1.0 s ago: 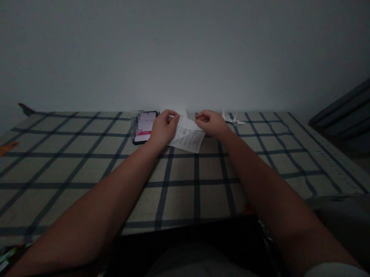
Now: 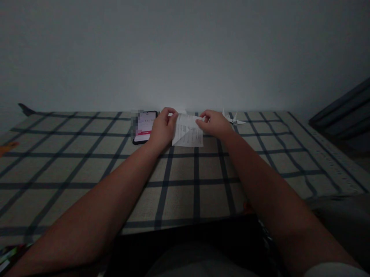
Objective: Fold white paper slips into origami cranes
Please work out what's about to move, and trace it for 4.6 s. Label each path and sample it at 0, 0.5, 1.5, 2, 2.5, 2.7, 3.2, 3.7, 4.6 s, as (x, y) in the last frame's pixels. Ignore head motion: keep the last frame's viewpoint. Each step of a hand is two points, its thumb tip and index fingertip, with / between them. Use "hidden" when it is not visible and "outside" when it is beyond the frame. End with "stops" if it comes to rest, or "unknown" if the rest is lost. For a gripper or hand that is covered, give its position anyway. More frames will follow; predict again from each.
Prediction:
white printed paper sheet: (188, 131) (194, 139) (193, 142) (193, 143) (187, 137) (187, 137) (183, 136) (182, 134) (190, 137)
left hand: (176, 116)/(176, 116) (186, 121)/(185, 122) (187, 123)/(188, 124) (187, 124)/(186, 125) (178, 117)/(178, 119) (176, 118)/(176, 120) (184, 120)/(183, 120) (180, 118)/(179, 118) (179, 120)/(180, 120)
right hand: (198, 121)/(200, 120) (191, 120)/(191, 121) (190, 123)/(191, 124) (190, 125)/(191, 124) (196, 125)/(196, 124) (198, 126)/(198, 125) (198, 126)/(197, 126) (202, 120)/(202, 120) (195, 122)/(195, 126)

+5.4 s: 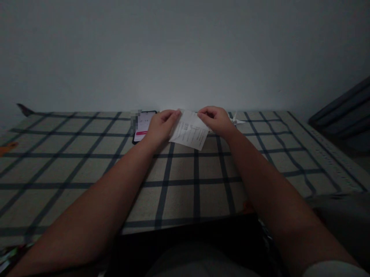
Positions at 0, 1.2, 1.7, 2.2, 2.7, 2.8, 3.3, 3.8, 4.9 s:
white printed paper sheet: (190, 130) (193, 135) (193, 139) (193, 140) (193, 140) (193, 140) (193, 140) (192, 141) (191, 138)
left hand: (180, 112)/(179, 119) (187, 126)/(189, 128) (187, 123)/(188, 123) (187, 123)/(188, 124) (187, 122)/(186, 124) (187, 122)/(186, 124) (187, 122)/(186, 123) (189, 124)/(185, 131) (186, 121)/(184, 124)
right hand: (198, 116)/(197, 119) (197, 113)/(200, 117) (192, 119)/(195, 121) (192, 117)/(195, 121) (192, 117)/(196, 121) (192, 117)/(196, 121) (191, 116)/(195, 119) (190, 119)/(199, 125) (191, 128)/(192, 119)

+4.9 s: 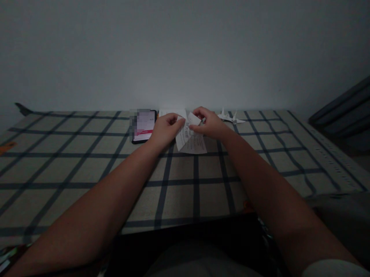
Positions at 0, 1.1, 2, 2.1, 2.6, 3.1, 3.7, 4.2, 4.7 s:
white printed paper sheet: (191, 137) (190, 140) (187, 140) (187, 140) (187, 138) (186, 141) (185, 141) stops
narrow white paper strip: (195, 119) (187, 116) (196, 115) (197, 115) (197, 113) (183, 117) (187, 115) (190, 110) (186, 114)
left hand: (185, 121)/(183, 124) (188, 126)/(185, 127) (189, 125)/(187, 130) (189, 125)/(187, 130) (187, 124)/(185, 125) (191, 127)/(186, 125) (190, 126)/(187, 126) (187, 125)/(184, 125) (185, 129)/(184, 124)
right hand: (191, 128)/(192, 118) (191, 122)/(195, 124) (192, 118)/(200, 123) (193, 116)/(203, 121) (192, 124)/(193, 122) (190, 122)/(195, 126) (192, 118)/(200, 125) (190, 121)/(198, 124) (190, 122)/(197, 126)

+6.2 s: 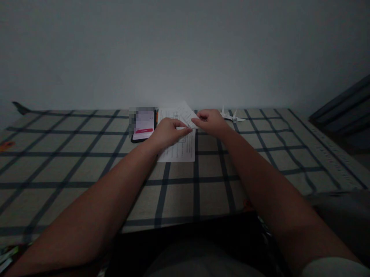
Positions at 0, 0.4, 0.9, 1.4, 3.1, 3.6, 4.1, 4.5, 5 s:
white printed paper sheet: (179, 144) (178, 145) (180, 142) (182, 141) (195, 115) (197, 125) (188, 120) (190, 119) (190, 118)
narrow white paper strip: (186, 115) (182, 114) (203, 104) (207, 120) hidden (207, 113) hidden hidden hidden
left hand: (192, 130)/(187, 132) (192, 131)/(188, 133) (187, 122)/(185, 126) (186, 120)/(184, 124) (192, 119)/(190, 119) (196, 127)/(196, 125) (190, 118)/(187, 118) (187, 118)/(181, 107) (188, 116)/(183, 122)
right hand: (192, 120)/(200, 125) (189, 120)/(197, 125) (204, 109)/(205, 114) (211, 122)/(211, 121) (205, 93)/(200, 105) (189, 122)/(191, 126) unknown

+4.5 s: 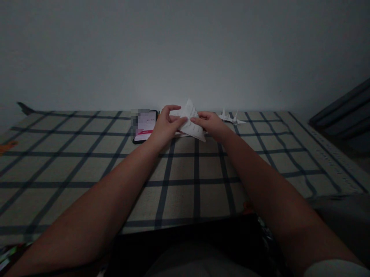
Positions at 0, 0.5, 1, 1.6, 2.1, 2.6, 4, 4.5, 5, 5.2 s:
left hand: (188, 120)/(183, 109) (190, 118)/(185, 124) (190, 117)/(186, 124) (189, 118)/(188, 122) (188, 118)/(187, 123) (189, 119)/(187, 124) (186, 117)/(182, 122) (189, 119)/(183, 126) (191, 122)/(185, 129) (191, 123)/(187, 128)
right hand: (188, 120)/(190, 121) (189, 116)/(191, 116) (190, 116)/(193, 115) (191, 117)/(193, 115) (190, 116)/(193, 115) (191, 117)/(194, 116) (193, 113)/(195, 117) (197, 108)/(200, 113) (201, 106)/(204, 109) (202, 104)/(205, 109)

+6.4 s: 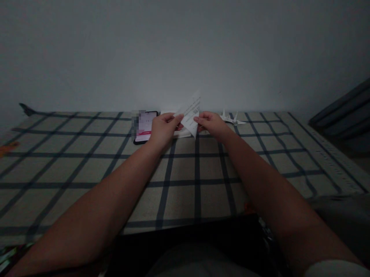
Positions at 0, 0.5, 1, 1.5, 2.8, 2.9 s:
white printed paper sheet: (191, 115) (188, 113) (183, 110) (182, 108) (187, 125) (187, 128)
left hand: (183, 115)/(181, 121) (181, 113)/(180, 118) (176, 110)/(175, 117) (173, 108)/(171, 117) (189, 120)/(185, 123) (190, 121)/(187, 123)
right hand: (191, 119)/(196, 123) (188, 123)/(195, 126) (189, 128)/(192, 131) (189, 129)/(191, 127) (191, 121)/(193, 125) (191, 123)/(193, 126)

